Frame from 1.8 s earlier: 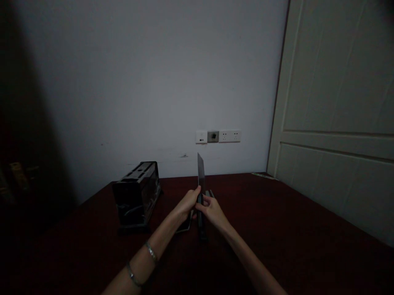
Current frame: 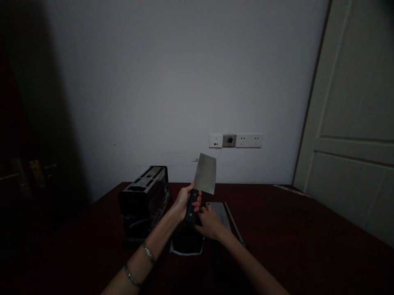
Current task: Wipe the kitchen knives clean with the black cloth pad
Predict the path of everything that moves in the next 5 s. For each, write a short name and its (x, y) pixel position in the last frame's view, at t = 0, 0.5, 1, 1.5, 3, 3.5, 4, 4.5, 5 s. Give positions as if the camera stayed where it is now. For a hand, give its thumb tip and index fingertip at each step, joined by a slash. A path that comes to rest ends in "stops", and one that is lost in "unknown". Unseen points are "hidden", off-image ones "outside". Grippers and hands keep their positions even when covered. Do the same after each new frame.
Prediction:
steel cleaver with black handle: (203, 182) (201, 181) (204, 193) (208, 197) (211, 200) (208, 201) (208, 198) (205, 192) (206, 189)
black cloth pad with white backing: (188, 238) (211, 208) (237, 186) (223, 171) (215, 175) (211, 181) (210, 200) stops
left hand: (194, 184)/(201, 193) (192, 183)/(199, 192) (194, 194)/(201, 205) (198, 199)/(205, 211) (201, 202)/(207, 215) (199, 202)/(204, 214) (198, 203)/(204, 214) (196, 197)/(200, 209) (194, 195)/(202, 211)
right hand: (194, 225)/(194, 217) (213, 194)/(214, 200) (235, 179)/(237, 179) (223, 167)/(221, 164) (211, 174)/(208, 167) (207, 183)/(202, 178) (208, 206)/(200, 198) (206, 211)/(196, 202) (208, 209)/(196, 196)

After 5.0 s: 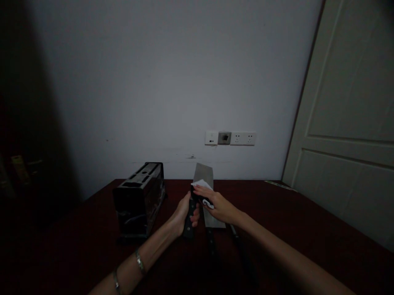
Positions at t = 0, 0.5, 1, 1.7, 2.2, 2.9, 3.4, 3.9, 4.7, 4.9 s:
steel cleaver with black handle: (201, 185) (204, 191) (208, 193) (195, 175) (194, 177) (199, 183) (199, 185) (197, 179) (202, 181) (201, 178)
black cloth pad with white backing: (203, 194) (208, 175) (214, 170) (199, 189) (205, 184) (225, 170) (226, 181) (221, 185) (208, 191) (207, 193)
left hand: (190, 191)/(198, 206) (192, 191)/(200, 207) (195, 192)/(203, 209) (184, 181)/(188, 196) (184, 180)/(190, 195) (192, 187)/(193, 199) (200, 206)/(197, 205) (200, 201)/(198, 197) (206, 200)/(201, 204) (203, 201)/(200, 202)
right hand: (203, 204)/(192, 191) (206, 180)/(198, 171) (212, 173)/(206, 164) (201, 204)/(188, 188) (206, 196)/(195, 182) (225, 165)/(221, 168) (233, 173)/(232, 174) (228, 176)/(225, 175) (205, 194)/(201, 187) (204, 197)/(199, 190)

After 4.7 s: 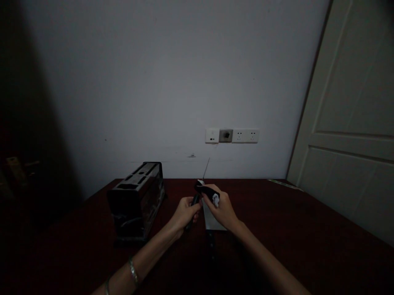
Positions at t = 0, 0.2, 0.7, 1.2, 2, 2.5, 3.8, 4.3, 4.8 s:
steel cleaver with black handle: (201, 182) (201, 178) (202, 177) (201, 175) (203, 175) (203, 174) (205, 176) (202, 177) (202, 180)
black cloth pad with white backing: (208, 193) (207, 195) (214, 194) (207, 194) (213, 195) (215, 195) (229, 182) (241, 178) (222, 185)
left hand: (205, 202)/(200, 207) (203, 203)/(199, 204) (202, 206)/(201, 201) (199, 207)/(197, 203) (200, 209)/(200, 204) (201, 210)/(201, 204) (205, 203)/(196, 201) (198, 190)/(199, 195) (192, 190)/(198, 198)
right hand: (204, 196)/(200, 188) (203, 200)/(198, 192) (209, 189)/(209, 190) (200, 198)/(198, 186) (204, 195)/(200, 189) (205, 194)/(202, 191) (228, 172)/(230, 171) (243, 171)/(245, 171) (219, 179)/(219, 176)

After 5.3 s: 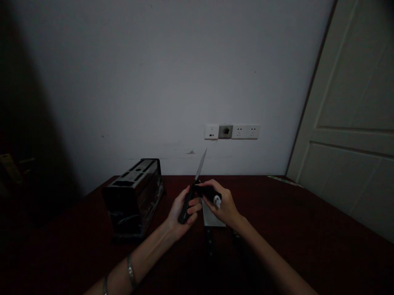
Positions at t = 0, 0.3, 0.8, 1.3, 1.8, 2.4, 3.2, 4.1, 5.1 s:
black cloth pad with white backing: (209, 193) (210, 194) (215, 191) (224, 184) (219, 187) (223, 183) (205, 195) (204, 195) (216, 186)
left hand: (191, 186)/(195, 194) (192, 187)/(197, 197) (201, 199)/(199, 199) (198, 194)/(212, 193) (195, 198)/(209, 202) (199, 211)/(203, 210) (211, 213)/(199, 221) (210, 213)/(200, 222) (212, 212)/(206, 210)
right hand: (205, 198)/(200, 188) (206, 198)/(201, 189) (210, 193)/(207, 187) (219, 182)/(222, 181) (216, 183)/(217, 181) (219, 178)/(221, 180) (203, 203)/(196, 194) (204, 204)/(195, 195) (208, 180)/(209, 180)

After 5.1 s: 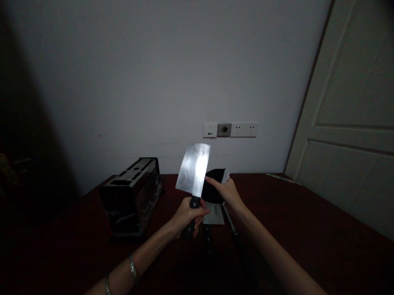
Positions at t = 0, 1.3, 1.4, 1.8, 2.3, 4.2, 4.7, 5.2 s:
steel cleaver with black handle: (193, 176) (197, 173) (197, 173) (199, 174) (201, 175) (186, 177) stops
black cloth pad with white backing: (215, 184) (211, 187) (208, 191) (207, 192) (214, 184) (188, 283) (191, 286) (191, 286)
left hand: (211, 210)/(205, 208) (201, 211)/(194, 209) (200, 212)/(193, 210) (199, 215)/(194, 213) (201, 215)/(196, 212) (195, 200)/(193, 197) (198, 194)/(199, 200) (198, 191)/(201, 202)
right hand: (207, 178)/(208, 178) (204, 194)/(200, 186) (204, 199)/(197, 189) (204, 199)/(196, 191) (210, 191)/(204, 184) (191, 242)/(185, 257) (186, 219)/(181, 234) (182, 215)/(180, 232)

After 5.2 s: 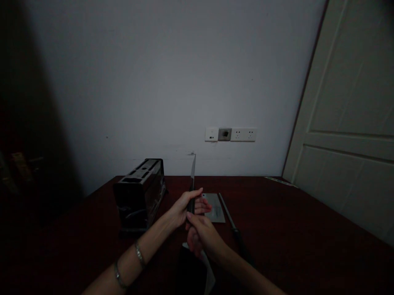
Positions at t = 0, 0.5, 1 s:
steel cleaver with black handle: (193, 178) (201, 178) (202, 180)
left hand: (201, 190)/(204, 200) (208, 195)/(208, 201) (204, 204)/(198, 209)
right hand: (187, 210)/(185, 227) (185, 213)/(189, 232) (184, 216)/(190, 232)

